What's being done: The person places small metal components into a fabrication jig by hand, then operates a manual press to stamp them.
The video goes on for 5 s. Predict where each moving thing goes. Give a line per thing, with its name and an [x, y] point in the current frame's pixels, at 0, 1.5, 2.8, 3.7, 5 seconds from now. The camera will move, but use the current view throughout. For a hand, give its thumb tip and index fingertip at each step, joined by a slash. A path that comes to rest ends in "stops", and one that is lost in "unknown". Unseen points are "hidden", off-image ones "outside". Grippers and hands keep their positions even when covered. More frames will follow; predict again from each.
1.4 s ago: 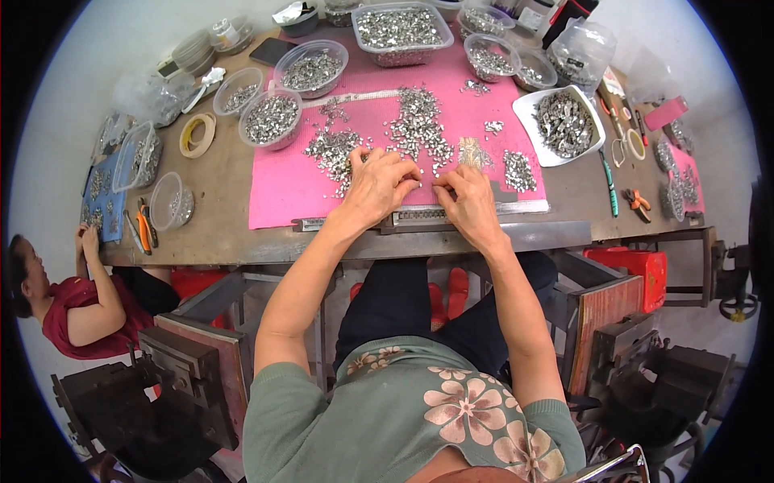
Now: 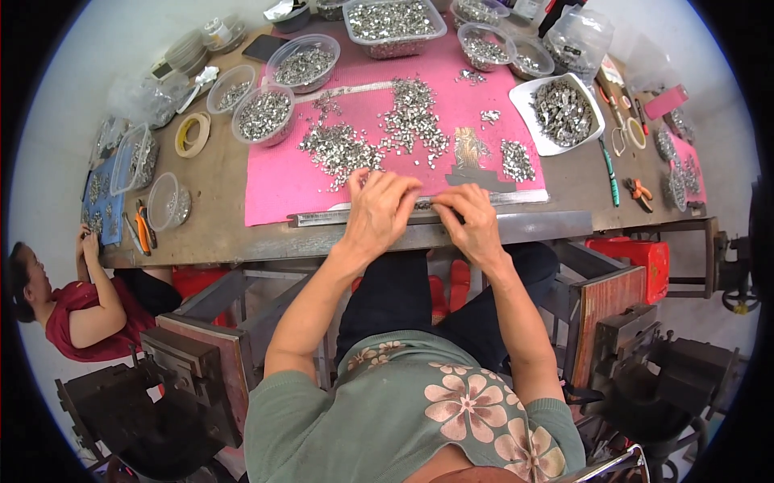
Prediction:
long metal jig with sliding strip: [420, 211] [442, 210] [435, 210] [441, 210] [446, 209]
left hand: [415, 193]/[416, 186] [433, 203]/[431, 199] [423, 203]/[418, 198] [434, 200]/[439, 190] [444, 208]/[446, 193]
right hand: [440, 203]/[440, 197] [430, 159]/[432, 152] [444, 170]/[446, 165] [456, 206]/[458, 188] [462, 201]/[468, 185]

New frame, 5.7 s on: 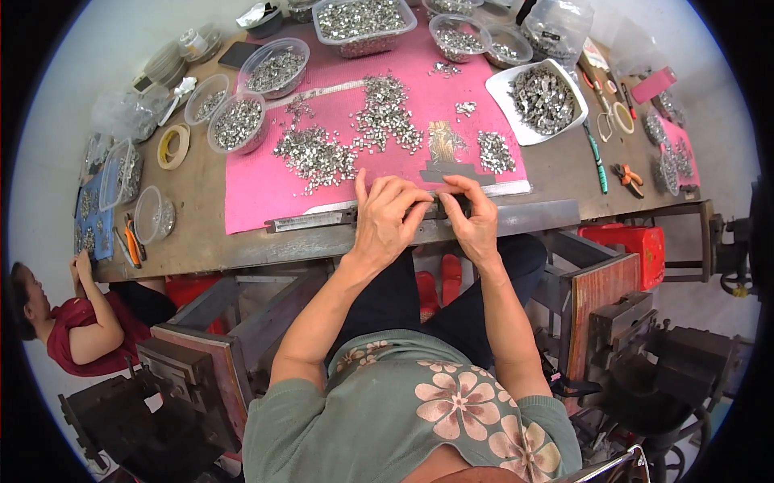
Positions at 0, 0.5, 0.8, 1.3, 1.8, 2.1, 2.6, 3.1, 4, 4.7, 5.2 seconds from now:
long metal jig with sliding strip: [431, 208] [415, 208] [427, 206] [410, 208] [395, 209] [407, 206] [430, 212] [406, 199] [425, 200] [416, 198] [413, 195]
left hand: [422, 202]/[422, 197] [404, 178]/[401, 172] [414, 196]/[413, 190] [390, 197]/[390, 187] [295, 233]/[283, 213] [380, 241]/[379, 214] [404, 221]/[406, 203] [390, 204]/[384, 183] [395, 213]/[396, 194] [391, 205]/[390, 188] [390, 199]/[391, 183]
right hand: [442, 195]/[446, 177] [440, 196]/[443, 183] [449, 191]/[451, 184] [432, 197]/[438, 187] [440, 194]/[447, 185] [459, 187]/[463, 179] [450, 233]/[450, 223] [453, 174]/[453, 173] [462, 182]/[461, 182] [459, 177]/[457, 177] [459, 170]/[457, 172]

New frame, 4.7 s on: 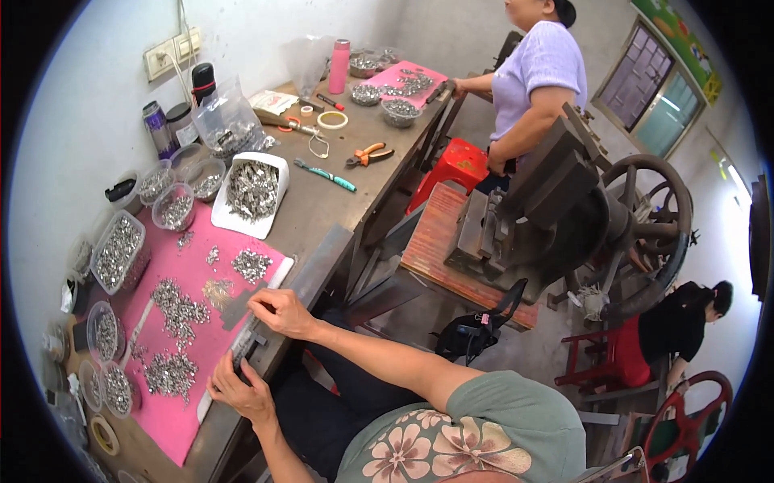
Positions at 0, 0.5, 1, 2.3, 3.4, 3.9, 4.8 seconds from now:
long metal jig with sliding strip: [246, 343] [240, 342] [243, 348] [247, 349] [271, 353] [269, 354] [260, 369]
left hand: [240, 361]/[226, 353] [236, 358]/[224, 350] [240, 366]/[229, 357] [243, 368]/[236, 359] [260, 364]/[251, 356] [264, 366]/[249, 353] [167, 302]/[156, 291]
right hand: [252, 304]/[252, 304] [246, 299]/[249, 301] [250, 308]/[254, 310] [252, 315]/[253, 312] [220, 261]/[218, 255] [191, 253]/[190, 252] [193, 258]/[190, 256]

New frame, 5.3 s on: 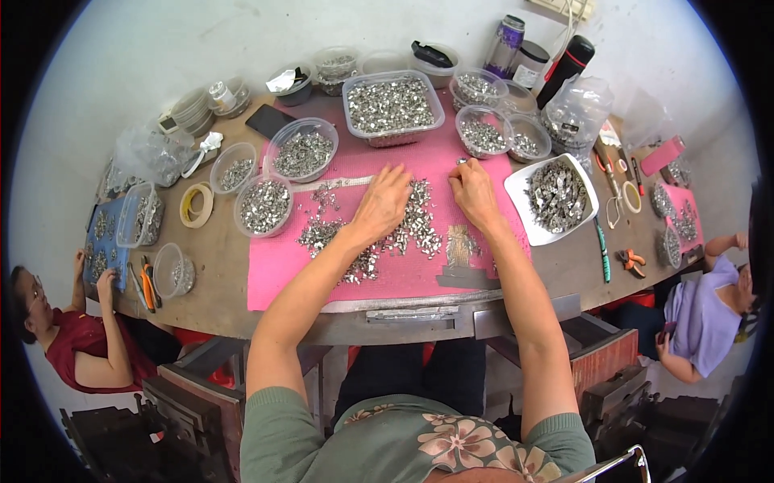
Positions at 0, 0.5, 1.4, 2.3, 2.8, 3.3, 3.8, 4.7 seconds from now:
long metal jig with sliding strip: [412, 316] [412, 316] [424, 308] [422, 313] [422, 313] [422, 313] [435, 314] [443, 313]
left hand: [409, 189]/[410, 172] [436, 203]/[438, 187] [418, 278]/[416, 274] [417, 285]/[414, 281] [415, 279]/[413, 275] [405, 289]/[404, 285] [430, 306]/[431, 302] [433, 307]/[434, 303]
right hand: [454, 180]/[455, 176] [467, 224]/[469, 219] [451, 308]/[453, 304] [432, 213]/[433, 210] [432, 210]/[435, 209] [432, 213]/[431, 210] [446, 224]/[448, 222] [455, 277]/[457, 274]

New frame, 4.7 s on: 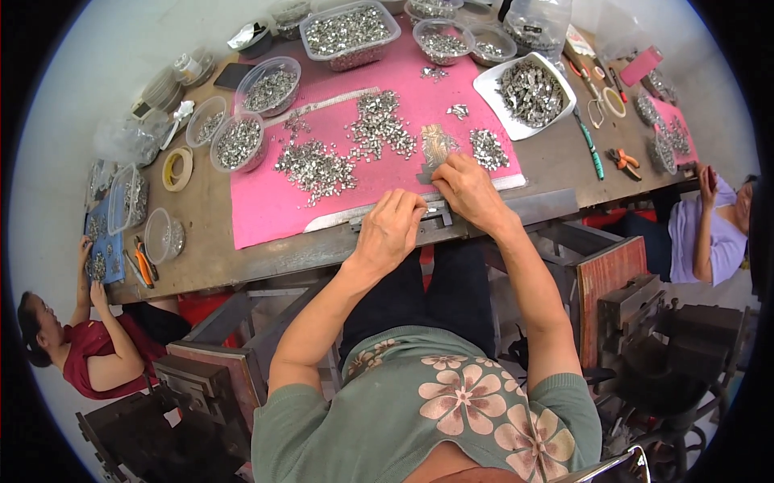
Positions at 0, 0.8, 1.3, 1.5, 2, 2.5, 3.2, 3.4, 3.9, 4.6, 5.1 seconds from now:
long metal jig with sliding strip: [428, 213] [411, 213] [408, 215] [395, 217] [396, 216] [397, 217] [396, 217] [393, 216] [402, 215] [417, 209] [417, 210]
left hand: [418, 211]/[417, 206] [407, 225]/[403, 190] [410, 221]/[405, 192] [359, 155]/[357, 147] [381, 144]/[364, 119] [360, 114]/[357, 109] [370, 135]/[367, 133] [387, 180]/[387, 174] [391, 183]/[389, 178] [407, 212]/[407, 205] [420, 177]/[420, 170]
right hand: [437, 180]/[437, 176] [427, 212]/[431, 207] [429, 217]/[428, 208] [440, 206]/[439, 194] [441, 202]/[439, 198] stops

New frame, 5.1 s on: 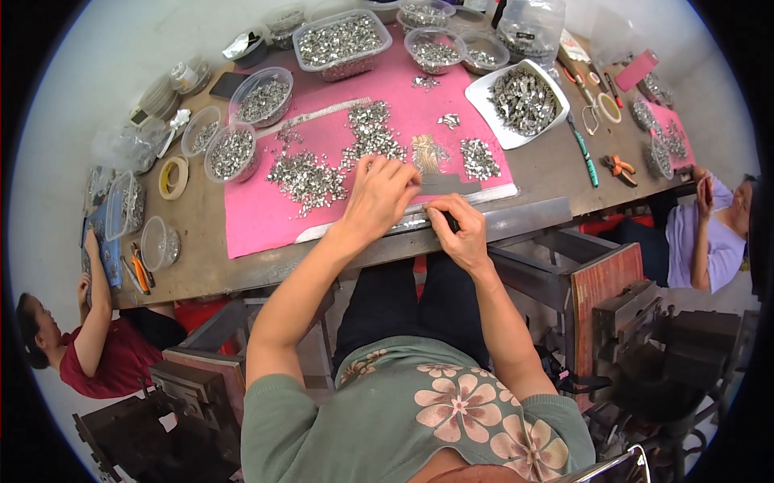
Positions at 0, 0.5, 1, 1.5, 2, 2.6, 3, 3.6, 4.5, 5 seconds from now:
left hand: [413, 189]/[413, 181] [418, 185]/[421, 177] [388, 209]/[385, 204] [393, 220]/[392, 215] [402, 224]/[400, 219] [401, 222]/[400, 217] [400, 223]/[400, 217] [404, 227]/[405, 220] [411, 229]/[406, 214] [401, 233]/[400, 213]
right hand: [431, 211]/[431, 207] [437, 208]/[436, 204] [448, 176]/[450, 172] [444, 177]/[447, 173] [437, 201]/[440, 198] [425, 219]/[426, 217] [425, 223]/[423, 217] [434, 212]/[432, 206] [423, 178]/[427, 172] [433, 207]/[433, 203]

